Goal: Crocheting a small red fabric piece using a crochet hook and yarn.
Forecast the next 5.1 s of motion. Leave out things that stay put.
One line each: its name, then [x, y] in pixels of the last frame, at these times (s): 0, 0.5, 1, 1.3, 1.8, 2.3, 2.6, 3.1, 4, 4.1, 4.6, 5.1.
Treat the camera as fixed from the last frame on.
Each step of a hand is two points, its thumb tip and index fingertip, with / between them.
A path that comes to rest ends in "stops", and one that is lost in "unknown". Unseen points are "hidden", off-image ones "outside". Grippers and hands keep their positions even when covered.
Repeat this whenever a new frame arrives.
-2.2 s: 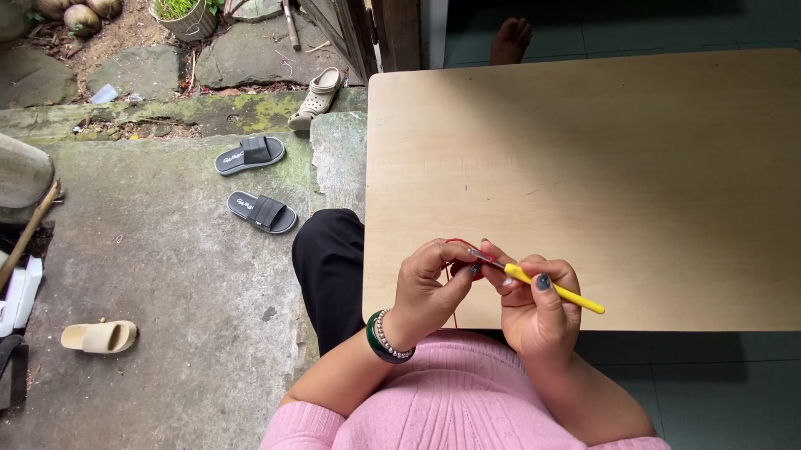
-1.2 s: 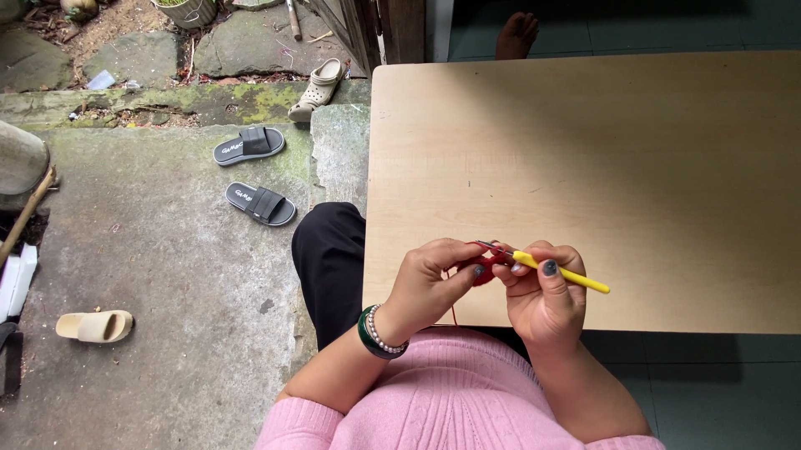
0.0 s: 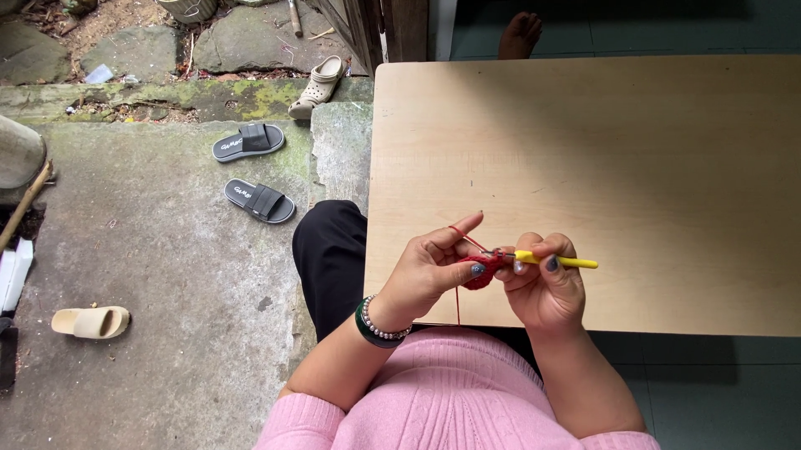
yellow crochet hook: [541, 259] [558, 270] [566, 263] [567, 261] [529, 249] [516, 243] [569, 201] [533, 232] [537, 238] [534, 240] [529, 234] [556, 242]
red crochet piece with yarn: [481, 270] [477, 280] [475, 278] [482, 283] [488, 258] [490, 244] [530, 195] [495, 230] [496, 238] [495, 241] [495, 230] [487, 253]
left hand: [485, 270]/[479, 215] [485, 281]/[497, 233] [480, 276]/[496, 235] [484, 279]/[494, 229] [473, 258]/[478, 210] [488, 241]/[483, 187] [526, 184]/[539, 118] [494, 223]/[493, 162] [486, 235]/[481, 167] [490, 239]/[483, 168] [482, 228]/[482, 167] [486, 245]/[497, 187]
right hand: [549, 259]/[538, 252] [562, 272]/[546, 269] [566, 265]/[551, 264] [563, 260]/[549, 257] [535, 254]/[527, 240] [499, 241]/[510, 213] [549, 190]/[567, 167] [514, 221]/[524, 204] [542, 243]/[536, 215] [540, 247]/[533, 221] [523, 238]/[527, 208] [568, 245]/[545, 237]

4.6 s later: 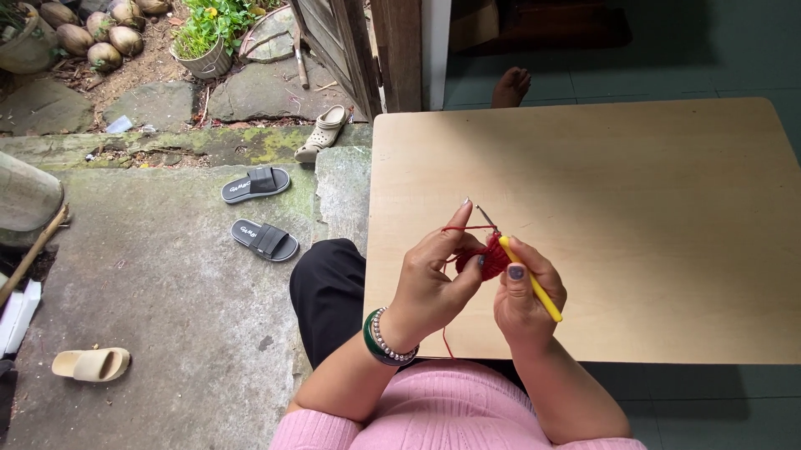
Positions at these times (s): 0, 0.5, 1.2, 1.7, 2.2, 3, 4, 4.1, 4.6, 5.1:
yellow crochet hook: [518, 262] [543, 269] [562, 285] [521, 297] [517, 305] [549, 292] [539, 283] [532, 282] [547, 290] [557, 304]
red crochet piece with yarn: [486, 259] [479, 280] [475, 267] [480, 255] [464, 269] [475, 265] [478, 265] [480, 261] [474, 280] [469, 285]
left hand: [473, 257]/[470, 202] [478, 272]/[485, 219] [473, 265]/[486, 217] [473, 251]/[481, 217] [467, 274]/[473, 221] [467, 267]/[483, 228] [490, 268]/[486, 230] [487, 259]/[479, 230] [490, 290]/[491, 253] [490, 303]/[495, 265]
right hand: [513, 266]/[515, 239] [555, 271]/[533, 264] [549, 289]/[531, 277] [509, 290]/[501, 272] [497, 309]/[491, 299] [551, 291]/[529, 280] [537, 279]/[522, 262] [529, 278]/[519, 264] [545, 293]/[527, 282] [549, 311]/[534, 302]

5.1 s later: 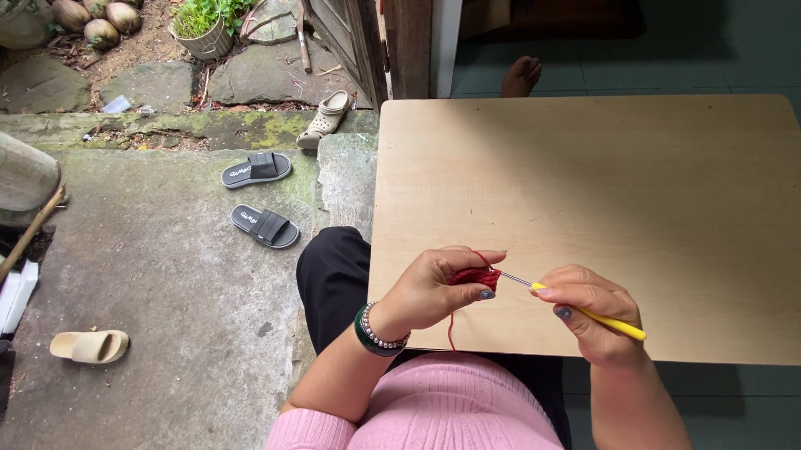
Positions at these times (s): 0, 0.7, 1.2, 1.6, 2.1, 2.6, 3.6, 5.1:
yellow crochet hook: [566, 301] [542, 280] [533, 276] [530, 276] [557, 282] [572, 307] [536, 278] [581, 293]
left hand: [497, 298]/[503, 259] [511, 292]/[518, 266] [498, 272]/[497, 236] [495, 261]/[488, 216] [490, 282]/[482, 224] [483, 295]/[499, 251] [490, 278]/[483, 226] [497, 296]/[500, 257]
right hand: [558, 308]/[542, 299] [550, 278]/[530, 270] [546, 272]/[528, 262] [535, 269]/[522, 256] [559, 288]/[541, 279] [564, 318]/[544, 309] [545, 279]/[529, 267] [580, 296]/[552, 292]

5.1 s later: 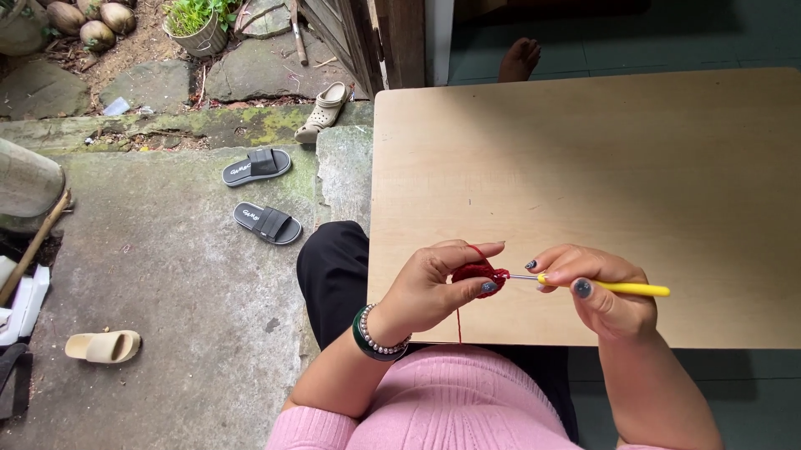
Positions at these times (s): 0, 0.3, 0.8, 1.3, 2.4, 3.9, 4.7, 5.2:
yellow crochet hook: [581, 284] [553, 312] [523, 316] [550, 318] [540, 265] [546, 244] [525, 268] [529, 272]
red crochet piece with yarn: [479, 278] [482, 268] [473, 276] [467, 267] [472, 261] [464, 233] [464, 247] [461, 254]
left hand: [495, 288]/[497, 249] [496, 272]/[500, 240] [483, 285]/[494, 238] [469, 269]/[487, 265] [495, 272]/[494, 235] [497, 251]/[490, 193] [479, 246]/[463, 204] [480, 261]/[476, 207]
right hand: [580, 286]/[552, 283] [538, 303]/[522, 290] [505, 314]/[501, 304] [538, 319]/[523, 305] [546, 261]/[527, 250] [554, 237]/[530, 224] [524, 264]/[508, 248] [532, 279]/[514, 263]

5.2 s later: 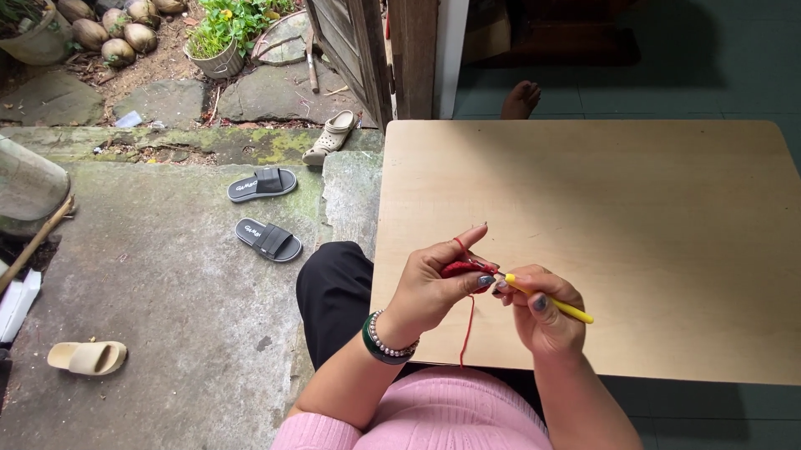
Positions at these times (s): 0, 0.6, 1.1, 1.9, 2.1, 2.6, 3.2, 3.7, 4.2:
yellow crochet hook: [533, 292] [557, 322] [569, 302] [551, 285] [551, 290] [562, 310] [564, 321] [560, 305] [525, 281]
red crochet piece with yarn: [468, 274] [460, 282] [468, 287] [472, 280] [468, 284] [466, 289] [465, 293] [472, 292] [474, 280]
left hand: [487, 281]/[483, 230] [483, 298]/[486, 287] [490, 309]/[494, 290] [490, 296]/[490, 250] [488, 293]/[491, 254] [489, 299]/[493, 258] [483, 302]/[495, 265] [494, 303]/[499, 265] [489, 288]/[489, 259]
right hand: [535, 300]/[519, 283] [549, 330]/[531, 319] [572, 305]/[547, 303] [562, 278]/[543, 273] [559, 285]/[541, 280] [558, 319]/[542, 304] [560, 333]/[543, 326] [565, 309]/[545, 302] [551, 281]/[539, 278]

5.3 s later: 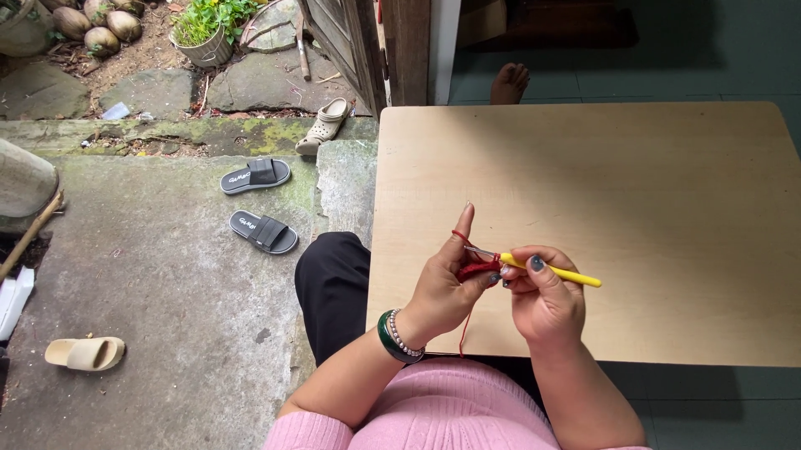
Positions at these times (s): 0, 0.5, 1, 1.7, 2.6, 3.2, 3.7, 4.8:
yellow crochet hook: [532, 265] [535, 263] [533, 264] [533, 276] [524, 279] [521, 283] [528, 291] [518, 286]
left hand: [494, 275]/[466, 208] [490, 275]/[477, 213] [479, 266]/[469, 206] [473, 254]/[442, 198] [478, 267]/[445, 199] [477, 267]/[449, 202] [489, 281]/[449, 200] [443, 241]/[417, 189]
right hand: [537, 262]/[523, 251] [535, 258]/[521, 246] [536, 260]/[523, 245] [531, 272]/[516, 254] [524, 279]/[508, 263] [516, 283]/[505, 266] [518, 288]/[507, 276] [509, 282]/[499, 268]

